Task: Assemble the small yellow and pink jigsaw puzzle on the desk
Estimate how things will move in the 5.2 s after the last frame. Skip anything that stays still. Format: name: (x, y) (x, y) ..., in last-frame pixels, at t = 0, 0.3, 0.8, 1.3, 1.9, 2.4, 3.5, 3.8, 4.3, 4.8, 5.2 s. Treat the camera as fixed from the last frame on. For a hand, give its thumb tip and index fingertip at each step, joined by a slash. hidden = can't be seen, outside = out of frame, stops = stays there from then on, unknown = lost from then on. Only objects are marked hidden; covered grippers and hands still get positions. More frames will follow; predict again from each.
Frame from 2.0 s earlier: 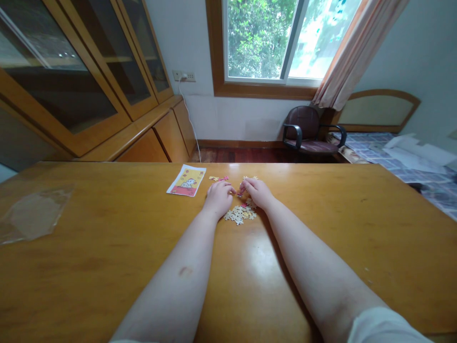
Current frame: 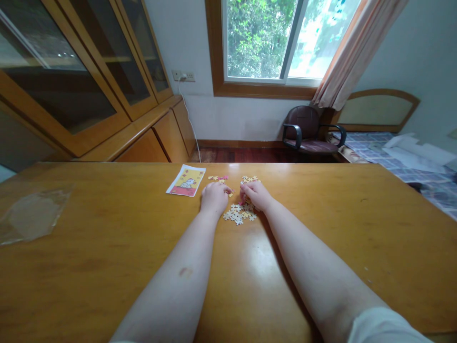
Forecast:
pink and yellow jigsaw piece: hidden hidden hidden hidden (259, 204) (259, 204) (254, 198) (254, 195) (254, 194) hidden hidden
left hand: (224, 193)/(231, 193) (226, 193)/(234, 193) (229, 195)/(239, 197) (233, 199)/(244, 195) (233, 199)/(244, 201) (236, 200)/(248, 203) (229, 193)/(236, 192) stops
right hand: (240, 185)/(241, 200) (240, 183)/(241, 196) (246, 177)/(244, 191) (253, 172)/(249, 185) (271, 166)/(262, 180) (265, 185)/(266, 194) (255, 197)/(250, 195) (260, 197)/(252, 196) (261, 195)/(252, 194) (256, 196)/(254, 195) (256, 194)/(256, 197)

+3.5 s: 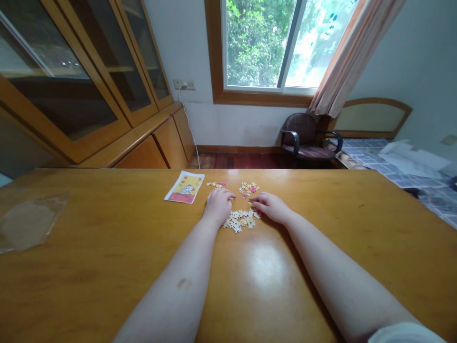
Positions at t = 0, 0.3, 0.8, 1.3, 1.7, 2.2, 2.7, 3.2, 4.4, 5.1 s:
yellow jigsaw piece: hidden hidden hidden (254, 209) (254, 205) (250, 205) (250, 205) (251, 204) (250, 198) hidden
left hand: (228, 200)/(235, 199) (228, 200)/(236, 199) (227, 200)/(236, 199) (227, 200)/(236, 198) (227, 200)/(236, 199) (228, 200)/(236, 198) (228, 200)/(236, 198) (228, 200)/(236, 198) (231, 202)/(238, 201) (245, 210)/(247, 204)
right hand: (254, 204)/(249, 202) (259, 203)/(251, 203) (260, 202)/(251, 201) (255, 203)/(253, 202) (255, 200)/(255, 203) (254, 205)/(251, 204) (253, 206)/(251, 205) (253, 207)/(251, 205) (255, 214)/(251, 208) (251, 208)/(254, 207)

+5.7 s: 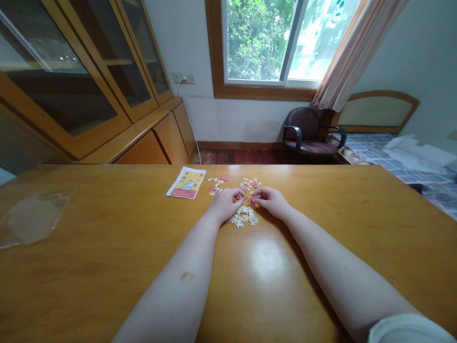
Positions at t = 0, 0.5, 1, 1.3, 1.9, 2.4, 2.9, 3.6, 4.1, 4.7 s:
pink jigsaw piece: (249, 202) (250, 201) (251, 201) (248, 202) (249, 201) (247, 198) (229, 192) hidden hidden hidden
left hand: (243, 199)/(245, 199) (245, 201)/(247, 202) (248, 209)/(252, 205) (242, 202)/(246, 200) (251, 206)/(251, 197) (246, 200)/(245, 196) (228, 194)/(231, 190) (230, 194)/(236, 193) (232, 197)/(240, 197) (232, 196)/(237, 196)
right hand: (251, 201)/(252, 198) (250, 204)/(252, 202) (262, 193)/(261, 194) (259, 196)/(257, 197) (252, 201)/(250, 203) (253, 199)/(250, 200) (258, 198)/(251, 197) (246, 213)/(245, 210) (254, 199)/(251, 202) (248, 207)/(244, 204)

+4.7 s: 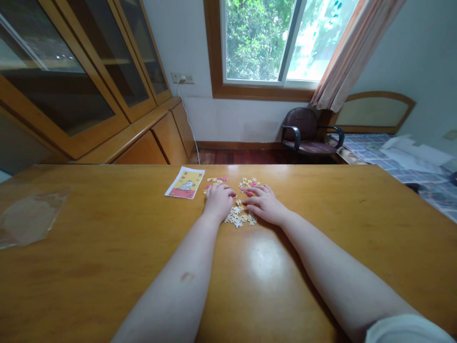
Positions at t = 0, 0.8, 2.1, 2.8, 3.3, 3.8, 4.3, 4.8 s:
yellow jigsaw piece: hidden hidden hidden hidden (238, 208) (243, 202) (237, 197) (237, 197)
left hand: (231, 196)/(236, 196) (233, 196)/(236, 197) (234, 195)/(237, 196) (240, 206)/(251, 206) (231, 197)/(237, 199) (235, 199)/(244, 201) (228, 194)/(235, 195) (215, 186)/(221, 181)
right hand: (247, 207)/(243, 204) (252, 196)/(250, 198) (253, 199)/(254, 200) (255, 197)/(253, 198) (249, 208)/(251, 217) (250, 201)/(247, 203) (246, 209)/(243, 207) (235, 237)/(227, 212)

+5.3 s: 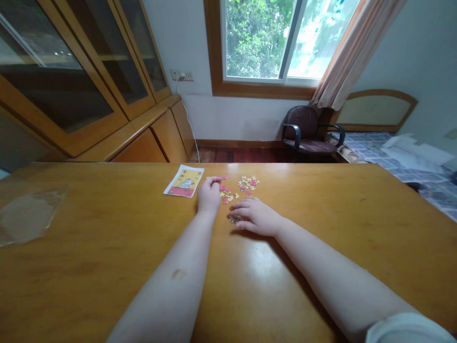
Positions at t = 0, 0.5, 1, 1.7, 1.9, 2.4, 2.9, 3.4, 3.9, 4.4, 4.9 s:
yellow jigsaw piece: hidden hidden hidden (244, 207) (247, 205) (244, 200) (245, 195) hidden hidden hidden hidden
left hand: (215, 185)/(221, 180) (230, 194)/(238, 194) (235, 199)/(243, 200) (232, 196)/(240, 196) (230, 194)/(238, 194) (227, 195)/(234, 195) (227, 196)/(234, 198) (229, 196)/(237, 199) (228, 195)/(236, 195) stops
right hand: (234, 225)/(229, 217) (248, 196)/(247, 205) (250, 193)/(249, 199) (243, 208)/(245, 207) (247, 200)/(249, 201) (248, 200)/(244, 199) (250, 197)/(249, 206) (250, 197)/(244, 198) (250, 207)/(241, 206) (243, 207)/(240, 206) (247, 203)/(248, 203)

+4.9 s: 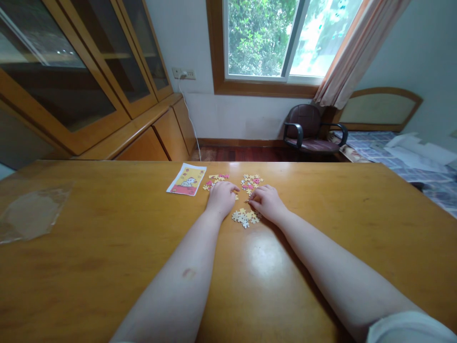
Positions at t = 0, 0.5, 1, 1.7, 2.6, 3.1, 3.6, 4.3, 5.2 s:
right hand: (250, 201)/(251, 202) (250, 196)/(254, 207) (251, 199)/(260, 213) (253, 213)/(253, 212) (254, 200)/(254, 200) (247, 208)/(241, 205) (247, 219)/(244, 215) (246, 212)/(245, 212) (246, 214)/(246, 212)

